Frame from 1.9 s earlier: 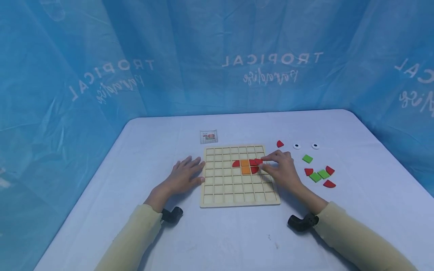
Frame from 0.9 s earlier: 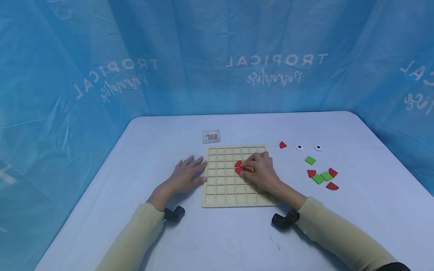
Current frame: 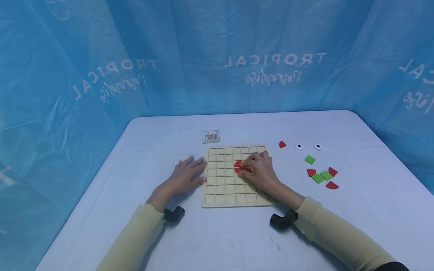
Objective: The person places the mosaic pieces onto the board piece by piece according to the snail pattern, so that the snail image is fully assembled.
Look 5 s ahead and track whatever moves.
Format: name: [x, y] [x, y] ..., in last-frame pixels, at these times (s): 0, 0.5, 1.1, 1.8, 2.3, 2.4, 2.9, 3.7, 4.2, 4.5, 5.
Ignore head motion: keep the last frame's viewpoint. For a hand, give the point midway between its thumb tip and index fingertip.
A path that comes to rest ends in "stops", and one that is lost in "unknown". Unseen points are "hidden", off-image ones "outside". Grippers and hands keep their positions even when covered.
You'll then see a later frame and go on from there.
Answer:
green square tile: [310, 160] [310, 160] [310, 160] [310, 160] [310, 160] [310, 160] [310, 160] [307, 157] [278, 160] [260, 166] [250, 176]
right hand: [235, 169] [244, 165] [282, 163] [320, 171] [324, 175] [322, 173] [309, 160] [304, 158] [275, 160] [256, 167] [245, 176]

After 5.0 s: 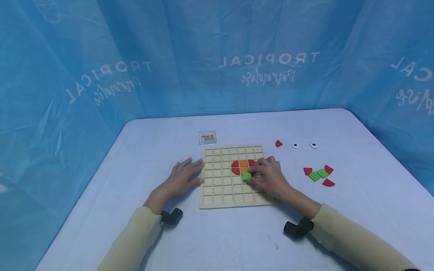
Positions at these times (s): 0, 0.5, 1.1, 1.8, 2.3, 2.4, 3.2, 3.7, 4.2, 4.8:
right hand: [242, 176] [242, 177] [241, 177] [276, 169] [316, 167] [323, 167] [322, 166] stops

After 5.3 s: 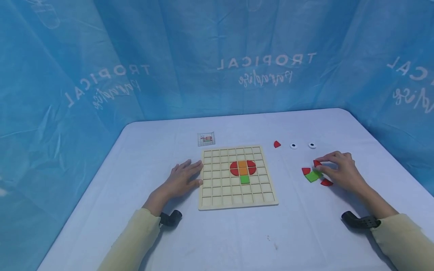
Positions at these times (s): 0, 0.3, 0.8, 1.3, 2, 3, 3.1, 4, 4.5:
red quarter-circle tile: [317, 163] [296, 163] [264, 171] [256, 176] stops
right hand: [311, 164] [290, 164] [257, 171] [248, 177] [247, 178] [298, 175] [304, 176] [317, 172] [312, 172]

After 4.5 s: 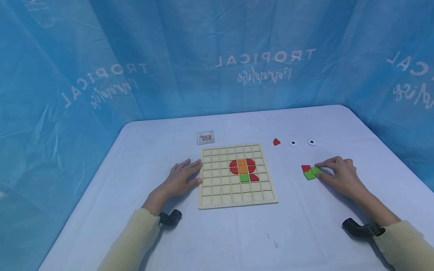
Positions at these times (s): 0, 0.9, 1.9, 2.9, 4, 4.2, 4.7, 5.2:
green square tile: [316, 171] [297, 167] [238, 177] stops
right hand: [312, 170] [292, 168] [233, 177] [230, 178] [321, 177] [323, 178] [327, 181] [318, 178]

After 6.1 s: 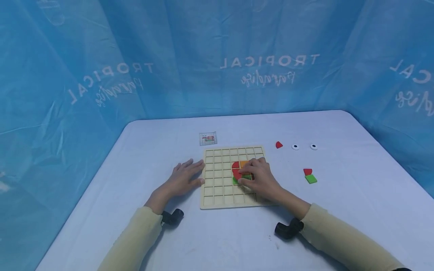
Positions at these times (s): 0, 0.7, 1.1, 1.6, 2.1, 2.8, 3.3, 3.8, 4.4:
red quarter-circle tile: [238, 175] [228, 180] stops
green square tile: [311, 179] [311, 179] [311, 179] [311, 179] [311, 179] [309, 177] [309, 179] [281, 173] [231, 171]
right hand: [233, 177] [224, 180] [224, 179] [262, 173] [307, 177] [307, 177] [307, 179] [278, 173] [229, 171]

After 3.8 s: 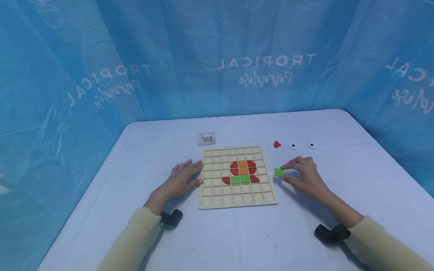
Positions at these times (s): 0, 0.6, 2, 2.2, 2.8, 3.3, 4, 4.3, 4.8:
green square tile: [279, 172] [229, 171] [225, 172] stops
red quarter-circle tile: [304, 170] [304, 170] [304, 170] [304, 170] [304, 170] [304, 167] [305, 166] [292, 162] [244, 160]
right hand: [276, 173] [227, 171] [234, 168] [258, 165] [296, 166] [303, 168] [300, 167] [288, 163] [240, 161]

